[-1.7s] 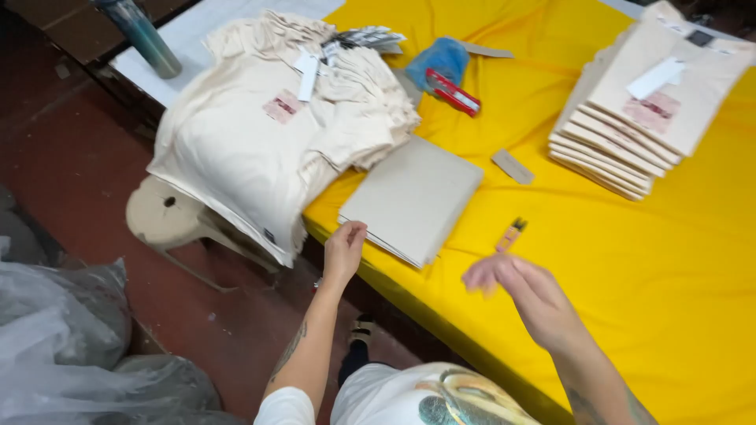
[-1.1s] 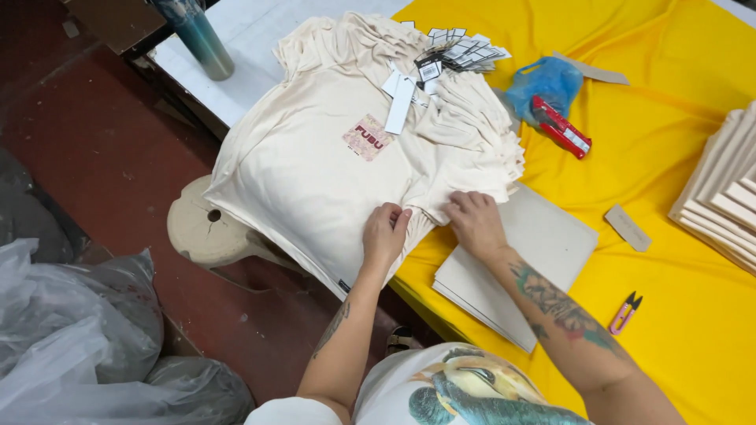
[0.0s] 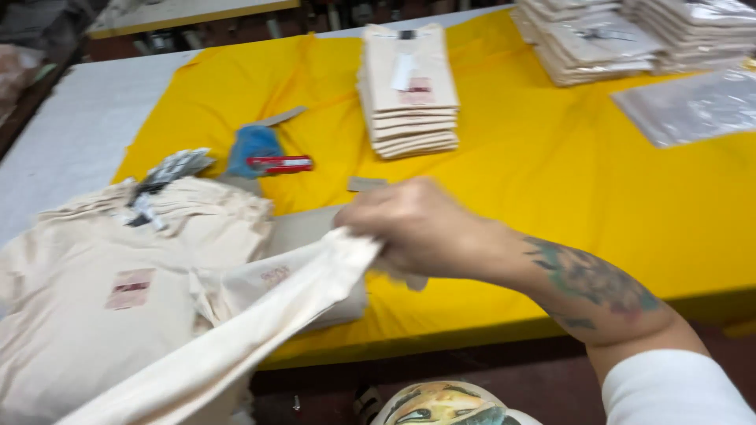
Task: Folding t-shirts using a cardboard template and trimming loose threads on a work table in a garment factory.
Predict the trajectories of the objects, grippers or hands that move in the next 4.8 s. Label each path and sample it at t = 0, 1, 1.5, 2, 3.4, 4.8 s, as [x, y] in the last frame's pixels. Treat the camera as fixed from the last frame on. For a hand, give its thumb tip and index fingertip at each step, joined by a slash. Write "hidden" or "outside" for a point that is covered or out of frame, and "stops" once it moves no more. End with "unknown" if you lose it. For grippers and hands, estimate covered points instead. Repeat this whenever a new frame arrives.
cream FUBU t-shirt: [242, 331] [664, 374] [549, 236] [541, 233] stops
red snack packet: [280, 164] [280, 164] [280, 164] [282, 172] [284, 206] [329, 208]
left hand: [168, 411]/[142, 365] [450, 340]/[462, 329] [364, 181]/[361, 170] [296, 168]/[292, 170] [288, 215]/[287, 218] [336, 207]/[331, 203]
right hand: [386, 249]/[344, 230] outside [585, 209]/[605, 199] unknown

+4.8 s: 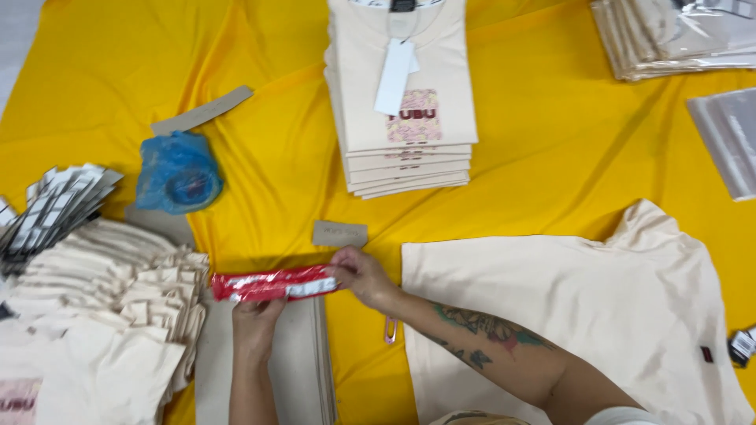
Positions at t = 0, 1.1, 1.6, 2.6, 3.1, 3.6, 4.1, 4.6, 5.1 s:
cream FUBU t-shirt: [567, 336] [567, 336] [567, 336] [567, 336] [547, 322] [549, 334] [554, 339] [544, 314] [555, 318]
red snack packet: [278, 284] [207, 243] [212, 217] stops
small golden cracker: hidden [179, 260] [176, 242] hidden hidden hidden hidden hidden hidden
left hand: [286, 293]/[280, 282] [165, 259]/[167, 262] [162, 253]/[162, 240] outside outside outside [365, 301]/[365, 287] [392, 224]/[384, 218] [317, 338]/[288, 330]
right hand: [328, 269]/[333, 266] [485, 312]/[482, 292] [489, 326]/[491, 304] [556, 336]/[558, 305] [714, 415]/[722, 415] outside [672, 307]/[700, 294] [674, 186]/[686, 191] [645, 336]/[671, 322]

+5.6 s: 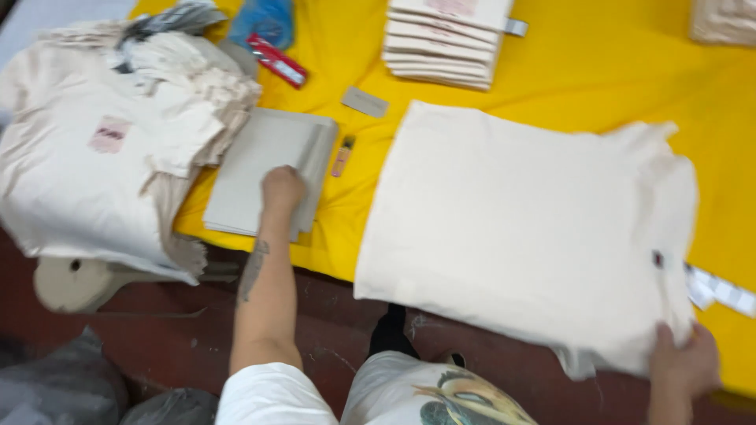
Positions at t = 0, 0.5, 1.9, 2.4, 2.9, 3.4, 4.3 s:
cream FUBU t-shirt: [526, 236] [497, 228] [497, 228] [497, 228] [500, 227] [511, 224] [498, 226]
grey cardboard template sheet: [265, 174] [508, 257] [617, 255] [627, 266] [621, 263] stops
left hand: [293, 180]/[288, 178] [481, 301]/[489, 294] [629, 216]/[641, 202] [718, 226]/[682, 217] [665, 211]/[659, 222] [658, 224]/[658, 210] [647, 217]/[646, 210]
right hand: [666, 321]/[700, 322] [571, 274]/[548, 271] [596, 282]/[615, 259] [595, 277]/[617, 252] [596, 278]/[609, 252] [595, 278]/[617, 252] [605, 263]/[622, 241]

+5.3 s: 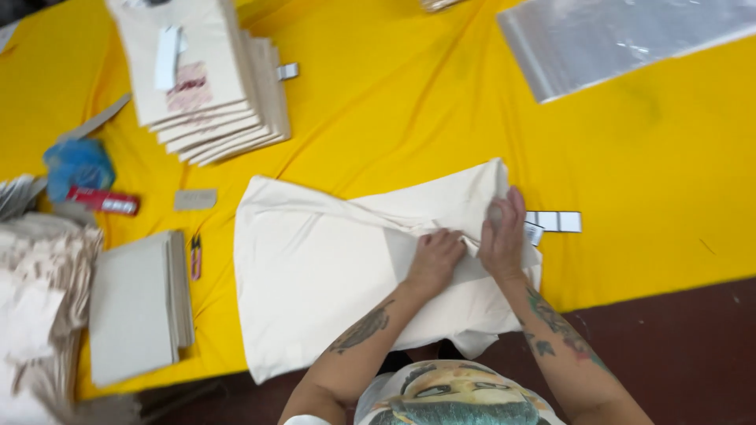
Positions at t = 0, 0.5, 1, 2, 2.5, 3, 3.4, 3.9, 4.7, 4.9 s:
cream FUBU t-shirt: [384, 272] [390, 266] [384, 273] [380, 281] [379, 278] [378, 281] [374, 282] [374, 281] [388, 288] [388, 284]
pink thread snips: [196, 256] [196, 256] [196, 256] [205, 256] [394, 257] [410, 253] [259, 229] [196, 258] stops
left hand: [458, 254]/[464, 250] [293, 187]/[302, 176] [237, 281]/[240, 278] [210, 253]/[200, 247] [395, 259]/[397, 239] [413, 255]/[414, 241] [267, 230]/[262, 219] [270, 285]/[273, 271] [498, 175]/[485, 176] [493, 175]/[488, 172]
right hand: [485, 224]/[490, 202] [447, 235]/[461, 211] [433, 251]/[452, 210] [429, 258]/[424, 243] [440, 241]/[432, 233] [437, 240]/[429, 234] [419, 264]/[426, 241] [456, 243]/[467, 214] [461, 246]/[478, 222] [460, 247]/[477, 222]

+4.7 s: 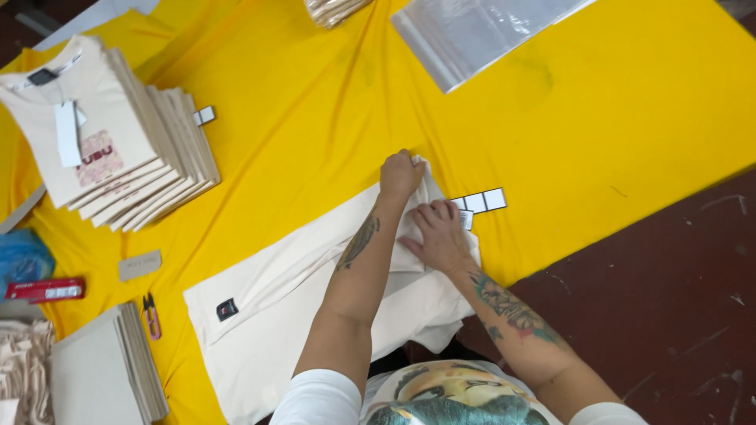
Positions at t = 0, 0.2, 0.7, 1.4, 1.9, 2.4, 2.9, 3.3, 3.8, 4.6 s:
cream FUBU t-shirt: [337, 295] [336, 292] [334, 285] [334, 286] [331, 287] [318, 272] [326, 272] [328, 276] [328, 277] [310, 278]
left hand: [421, 161]/[411, 164] [418, 161]/[414, 160] [376, 276]/[372, 267] [265, 328]/[269, 319] [427, 335]/[435, 332] [365, 243]/[404, 238] [413, 241]/[416, 229] [419, 245]/[417, 224] [329, 326]/[331, 307] [199, 347]/[194, 340]
right hand: [398, 237]/[408, 211] [397, 239]/[408, 211] [396, 234]/[404, 206] [402, 226]/[396, 216] [399, 234]/[411, 220] [422, 259]/[417, 229] [424, 223]/[419, 214] [461, 242]/[469, 240] [405, 219]/[406, 204] [410, 213]/[416, 208]

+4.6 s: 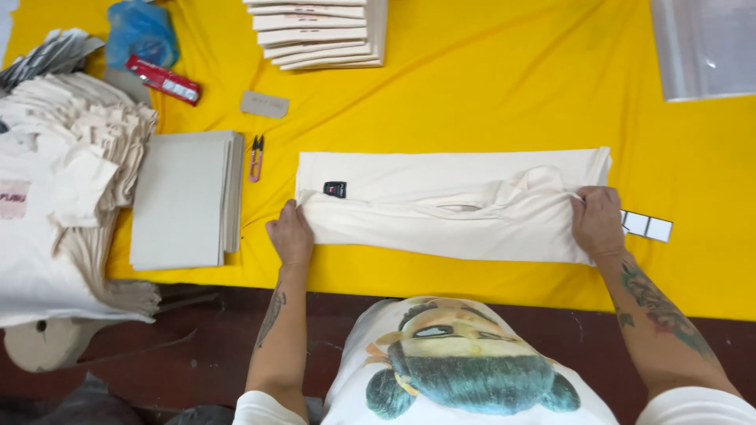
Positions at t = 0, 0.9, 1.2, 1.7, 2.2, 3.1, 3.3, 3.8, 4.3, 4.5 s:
cream FUBU t-shirt: [451, 207] [448, 208] [452, 207] [448, 209] [449, 207] [455, 204] [453, 209] [521, 200] [549, 210] [586, 210]
left hand: [299, 211]/[296, 202] [505, 194]/[497, 182] [536, 223]/[548, 200] [554, 204]/[554, 198] [558, 196]/[559, 190] [319, 196]/[314, 184] [320, 202]/[296, 189] [482, 182]/[480, 172] [654, 216]/[632, 195] [623, 226]/[629, 198]
right hand: [574, 198]/[582, 197] [574, 202]/[578, 201] [575, 199]/[580, 199] [578, 195]/[582, 196] [571, 192]/[571, 195] [464, 200]/[476, 197] [463, 225]/[481, 206] [461, 281]/[469, 255] [462, 282]/[462, 263] [565, 278]/[580, 270]

